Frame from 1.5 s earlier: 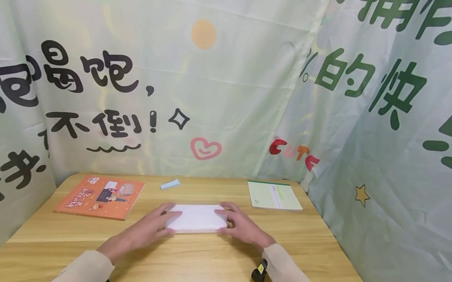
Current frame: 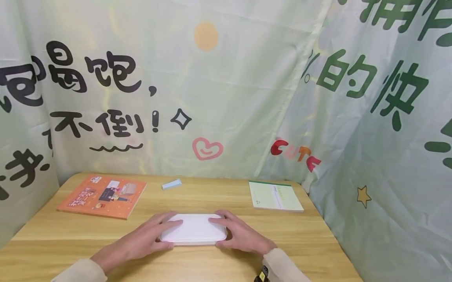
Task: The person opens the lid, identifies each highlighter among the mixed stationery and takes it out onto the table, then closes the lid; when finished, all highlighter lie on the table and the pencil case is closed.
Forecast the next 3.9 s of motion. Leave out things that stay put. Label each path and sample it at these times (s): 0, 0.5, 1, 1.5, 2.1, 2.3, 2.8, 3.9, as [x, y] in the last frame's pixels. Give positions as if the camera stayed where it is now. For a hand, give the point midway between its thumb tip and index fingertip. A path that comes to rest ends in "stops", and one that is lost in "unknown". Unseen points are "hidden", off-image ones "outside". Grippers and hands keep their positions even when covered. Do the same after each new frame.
white plastic pencil case: [194, 229] [193, 229] [193, 230] [194, 230] [193, 227] [193, 225] [194, 220] [193, 219]
left hand: [181, 234] [181, 233] [181, 226] [179, 216] [172, 208] [169, 213] [177, 224] [177, 224]
right hand: [215, 234] [216, 233] [215, 231] [231, 226] [223, 223] [223, 217] [222, 215] [207, 228]

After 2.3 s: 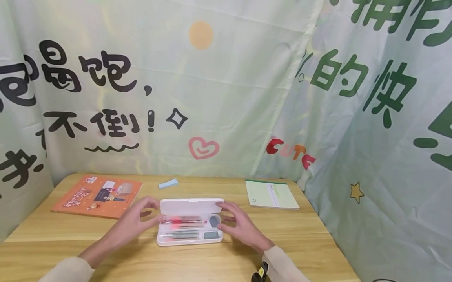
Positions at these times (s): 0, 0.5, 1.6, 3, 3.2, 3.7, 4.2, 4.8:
orange highlighter: hidden hidden hidden [185, 224] [187, 222] [221, 210] [237, 216] [239, 220]
left hand: [165, 212] [173, 223] [173, 224] stops
right hand: [219, 216] [219, 214] [204, 227] [201, 229] [203, 224] [236, 212] [253, 219] [255, 221]

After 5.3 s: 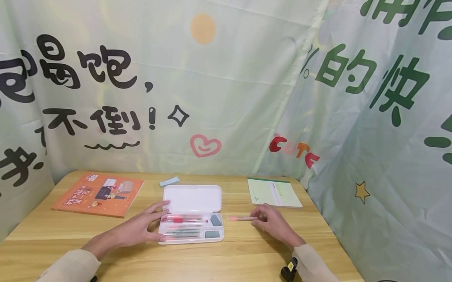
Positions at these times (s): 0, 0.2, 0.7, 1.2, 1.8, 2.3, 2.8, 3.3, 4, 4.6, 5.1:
gray-green highlighter: [184, 230] [184, 230] [184, 230] [184, 230] [185, 231] [187, 231] [221, 214] [242, 224] [243, 226] stops
right hand: [254, 220] [244, 217] [205, 231] [197, 237] [197, 238] [198, 235] [232, 217] [258, 225] [260, 228] [247, 223] [210, 229]

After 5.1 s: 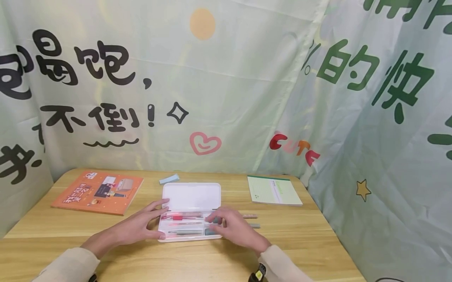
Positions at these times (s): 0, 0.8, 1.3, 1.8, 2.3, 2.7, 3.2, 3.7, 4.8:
orange highlighter: [182, 235] [182, 235] [189, 226] [223, 219] [244, 232] [245, 236] stops
right hand: [210, 227] [197, 237] [204, 228] [236, 223] [259, 235] [260, 238] [260, 238] [253, 229] [196, 239]

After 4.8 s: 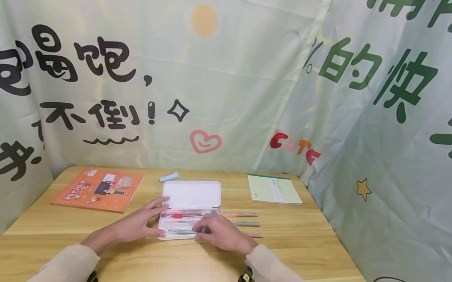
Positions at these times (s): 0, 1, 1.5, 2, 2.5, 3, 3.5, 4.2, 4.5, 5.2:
gray-green highlighter: [184, 231] [188, 226] [231, 209] [272, 211] [278, 213] [281, 215] stops
right hand: [196, 237] [201, 227] [243, 212] [285, 212] [291, 214] [292, 216] stops

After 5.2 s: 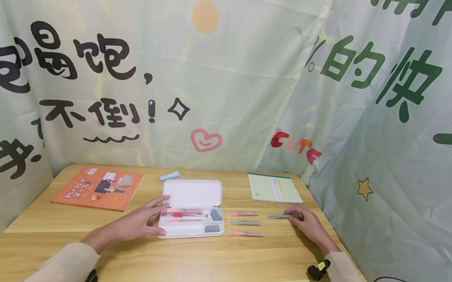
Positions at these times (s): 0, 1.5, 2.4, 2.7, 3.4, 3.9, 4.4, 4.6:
pink highlighter: [186, 220] [186, 220] [186, 220] [186, 220] [186, 220] [186, 220] [199, 209] [220, 204]
right hand: [292, 217] [290, 214] [225, 206] [205, 218] [200, 223] [200, 223] [215, 211] [233, 206]

